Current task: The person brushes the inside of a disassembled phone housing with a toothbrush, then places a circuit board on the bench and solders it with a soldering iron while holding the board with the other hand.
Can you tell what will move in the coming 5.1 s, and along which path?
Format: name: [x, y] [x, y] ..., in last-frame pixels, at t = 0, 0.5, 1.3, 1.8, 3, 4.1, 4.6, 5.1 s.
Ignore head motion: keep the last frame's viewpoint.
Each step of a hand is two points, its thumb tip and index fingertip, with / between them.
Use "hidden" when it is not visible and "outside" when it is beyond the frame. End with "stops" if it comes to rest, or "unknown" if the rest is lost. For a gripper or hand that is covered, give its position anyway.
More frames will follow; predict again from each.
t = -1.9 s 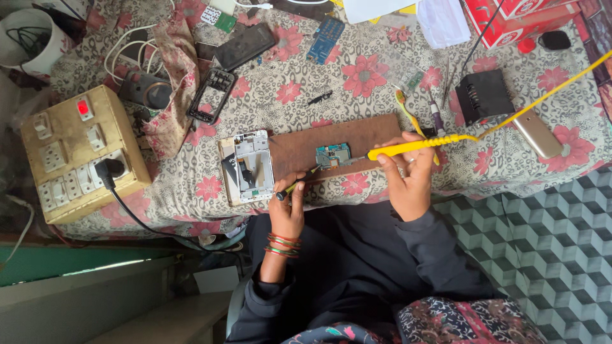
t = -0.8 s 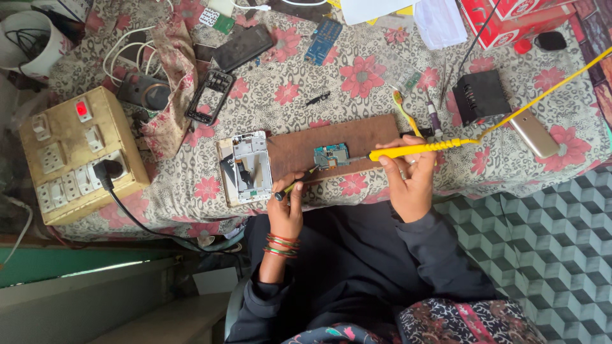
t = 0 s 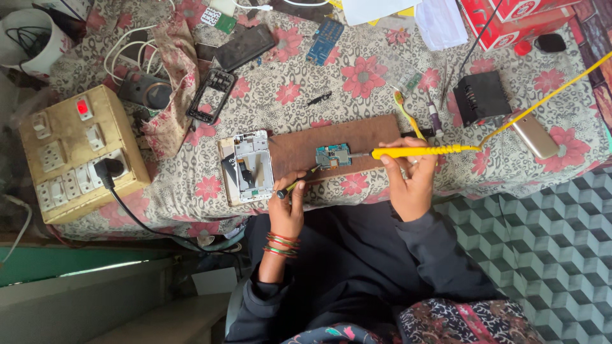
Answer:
yellow soldering iron: [404, 152] [403, 150] [403, 153] [394, 145] [406, 131] [398, 123] [398, 123] [396, 118]
right hand: [384, 159]/[406, 141] [382, 157]/[402, 142] [382, 158]/[403, 144] [373, 152]/[391, 136] [391, 138]/[413, 118] [385, 134]/[401, 111] [381, 135]/[403, 111] [377, 128]/[402, 109]

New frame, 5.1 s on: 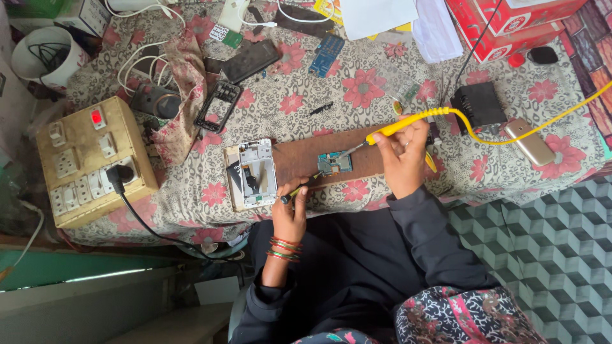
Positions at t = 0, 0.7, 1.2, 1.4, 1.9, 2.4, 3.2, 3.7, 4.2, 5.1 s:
yellow soldering iron: [395, 127] [394, 126] [395, 127] [393, 128] [401, 126] [398, 127] [392, 126] [389, 125] [385, 126] [372, 124]
right hand: [377, 137]/[401, 118] [378, 135]/[401, 115] [377, 136]/[400, 117] [376, 138]/[398, 118] [385, 136]/[408, 116] [381, 137]/[404, 117] [375, 137]/[397, 118] [373, 135]/[394, 116] [368, 136]/[390, 118] [356, 135]/[375, 117]

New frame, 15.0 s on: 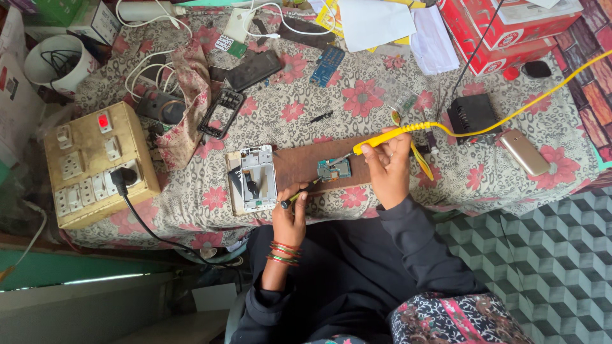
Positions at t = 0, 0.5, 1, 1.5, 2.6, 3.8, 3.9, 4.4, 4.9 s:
yellow soldering iron: [382, 138] [398, 147] [403, 164] [402, 162] [389, 161] [401, 161] [403, 161] [401, 163] [394, 158]
right hand: [365, 149]/[384, 132] [380, 156]/[401, 140] [383, 172]/[404, 158] [383, 170]/[403, 157] [369, 169]/[385, 155] [382, 169]/[398, 156] [384, 169]/[399, 156] [382, 171]/[398, 158] [376, 166]/[394, 150]

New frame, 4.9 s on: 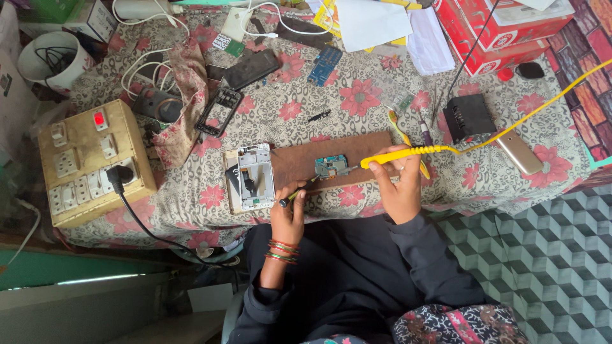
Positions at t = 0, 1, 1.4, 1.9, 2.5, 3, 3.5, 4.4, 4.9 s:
yellow soldering iron: [391, 157] [389, 161] [397, 159] [400, 159] [400, 159] [392, 161] [392, 158] [371, 152] [366, 155]
right hand: [373, 165]/[391, 150] [370, 169]/[385, 154] [378, 168]/[395, 153] [381, 168]/[399, 153] [381, 167]/[401, 153] [374, 169]/[392, 154] [373, 167]/[392, 153] [352, 161]/[366, 146] [347, 164]/[361, 149]

